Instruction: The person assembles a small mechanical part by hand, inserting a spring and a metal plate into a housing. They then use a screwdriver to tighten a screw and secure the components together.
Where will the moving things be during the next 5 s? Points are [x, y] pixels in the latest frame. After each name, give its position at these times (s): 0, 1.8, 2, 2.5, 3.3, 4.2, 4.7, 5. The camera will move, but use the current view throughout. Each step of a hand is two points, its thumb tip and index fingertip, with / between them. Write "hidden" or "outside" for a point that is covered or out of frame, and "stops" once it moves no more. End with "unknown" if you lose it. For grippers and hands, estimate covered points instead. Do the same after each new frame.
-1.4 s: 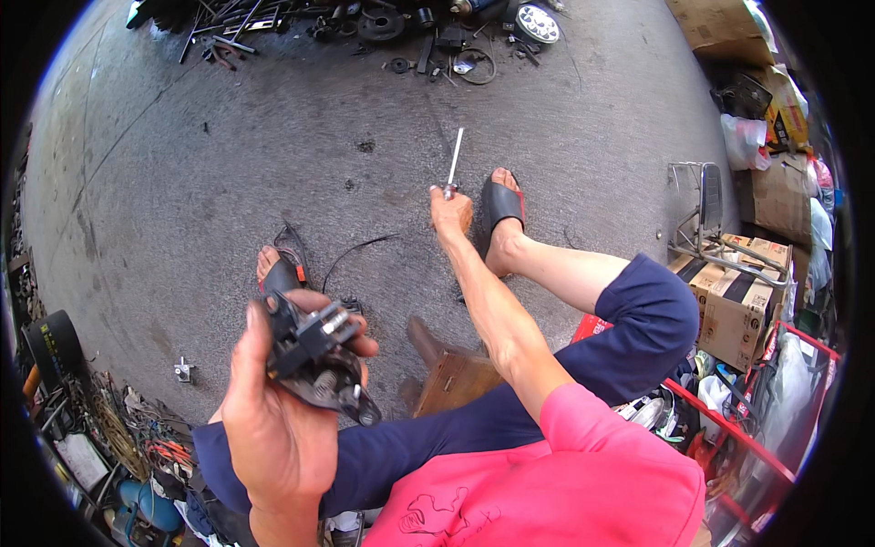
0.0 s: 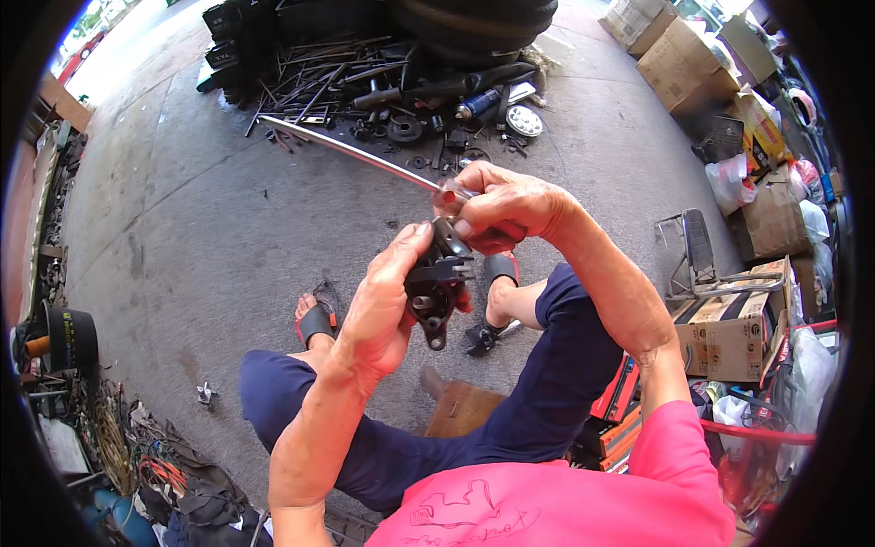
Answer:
black plastic housing: [437, 280] [414, 275] [423, 260] [413, 248] [412, 248] [411, 248] [407, 246] [399, 243]
red-handled screwdriver: [403, 174] [391, 180] [422, 131] [415, 163] [401, 176] [393, 192] [393, 193] [381, 192]
silver metal plate with holes: hidden [404, 228] [422, 178] [424, 219] [423, 233] [424, 240] [419, 243] [413, 243]
left hand: [420, 227]/[447, 240] [389, 225]/[416, 230] [380, 217]/[421, 227] [373, 213]/[399, 226] [373, 214]/[396, 228] [372, 218]/[395, 228] [373, 223]/[394, 224] [372, 227]/[389, 220]
right hand: [457, 230]/[452, 226] [411, 218]/[423, 222] [429, 180]/[438, 187] [447, 223]/[449, 215] [440, 231]/[439, 218] [443, 240]/[450, 231] [438, 242]/[444, 224] [429, 241]/[432, 221]

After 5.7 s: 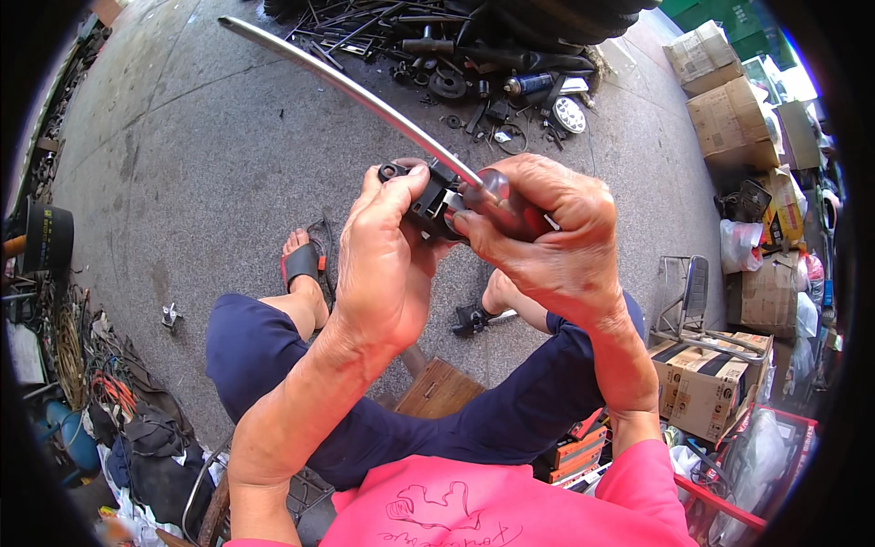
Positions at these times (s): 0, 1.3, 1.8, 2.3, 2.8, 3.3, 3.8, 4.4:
black plastic housing: [429, 200] [433, 170] [424, 165] [402, 157] [398, 159] [396, 166] [407, 163] [400, 167]
red-handled screwdriver: [437, 150] [557, 116] [466, 138] [445, 166] [448, 158] [442, 164] [443, 181] [542, 147]
silver metal plate with holes: [450, 205] [439, 178] [436, 182] [444, 189] [443, 178] [432, 180] [418, 172] [400, 163]
left hand: [405, 176]/[427, 166] [407, 160]/[431, 152] [404, 163]/[422, 158] [418, 161]/[400, 129] [455, 179]/[410, 126] [455, 186]/[401, 129] [444, 188]/[397, 132] [354, 128]/[421, 134]
right hand: [469, 215]/[484, 188] [509, 154]/[516, 170] [451, 225]/[470, 184] [464, 231]/[482, 179] [478, 233]/[489, 200] [483, 240]/[487, 189] [469, 229]/[480, 180] [525, 163]/[511, 195]

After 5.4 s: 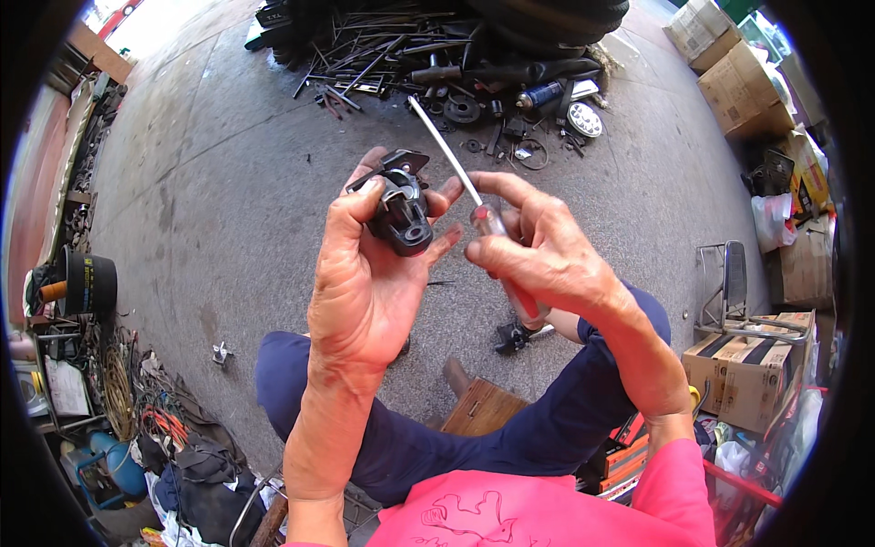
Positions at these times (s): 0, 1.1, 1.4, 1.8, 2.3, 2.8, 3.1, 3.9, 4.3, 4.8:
black plastic housing: [398, 205] [396, 204] [407, 221] [405, 218] [401, 216] [382, 251] [378, 268] [391, 323] [422, 343] [425, 348]
red-handled screwdriver: [477, 202] [426, 230] [410, 188] [420, 234] [425, 234] [380, 188] [374, 207] [398, 334] [411, 401] [410, 409]
silver metal plate with holes: [402, 205] [430, 224] [436, 237] [430, 232] [429, 234] [417, 271] [408, 294] [398, 336] [426, 338] [424, 335]
small silver screw: hidden hidden hidden hidden hidden [530, 229] [522, 247] [490, 307] [438, 305] hidden
left hand: [364, 187]/[383, 157] [418, 221]/[357, 150] [426, 257]/[389, 168] [422, 251]/[390, 173] [426, 244]/[386, 177] [418, 295]/[346, 189] [409, 310]/[347, 222] [394, 330]/[389, 303] [408, 322]/[434, 312] [411, 312]/[441, 311]
right hand: [484, 248]/[475, 192] [463, 256]/[467, 217] [475, 264]/[467, 224] [470, 278]/[455, 216] [460, 274]/[450, 216] [533, 235]/[511, 200] [535, 218]/[509, 221] [495, 303]/[483, 304] [445, 293]/[443, 298] [436, 315]/[432, 312]

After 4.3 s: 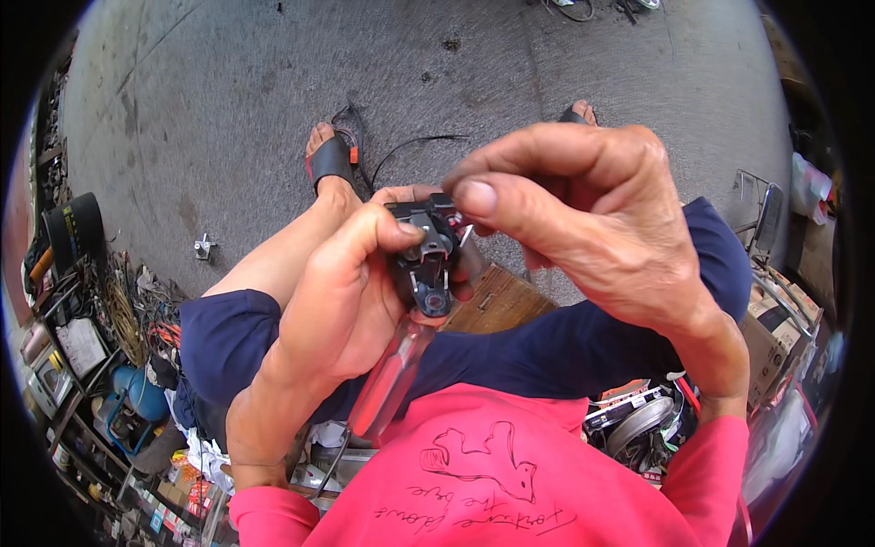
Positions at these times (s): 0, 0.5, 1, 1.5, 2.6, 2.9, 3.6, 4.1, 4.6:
black plastic housing: [425, 254] [429, 270] [429, 260] [434, 271] [453, 258] [374, 179] [316, 37] [323, 83] [373, 170]
red-handled screwdriver: [406, 349] [405, 367] [411, 356] [413, 358] [418, 343] [406, 269] [480, 72] hidden [746, 171]
silver metal plate with holes: [431, 246] [428, 250] hidden hidden hidden [371, 179] [324, 44] [348, 115] [402, 194]
small silver screw: [454, 208] hidden hidden hidden hidden [357, 177] [338, 53] [385, 154] [421, 234]
left hand: [402, 224]/[445, 201] [407, 210]/[457, 209] [407, 188]/[464, 204] [421, 205]/[468, 214] [442, 215]/[452, 186] [321, 150]/[378, 114] [238, 30]/outside [289, 98]/outside [395, 187]/[365, 46]
right hand: [469, 190]/[464, 193] [450, 227]/[442, 216] [449, 226]/[440, 206] [467, 248]/[448, 229] [494, 271]/[494, 239] [491, 205]/[511, 171] [541, 162]/[525, 47] unknown

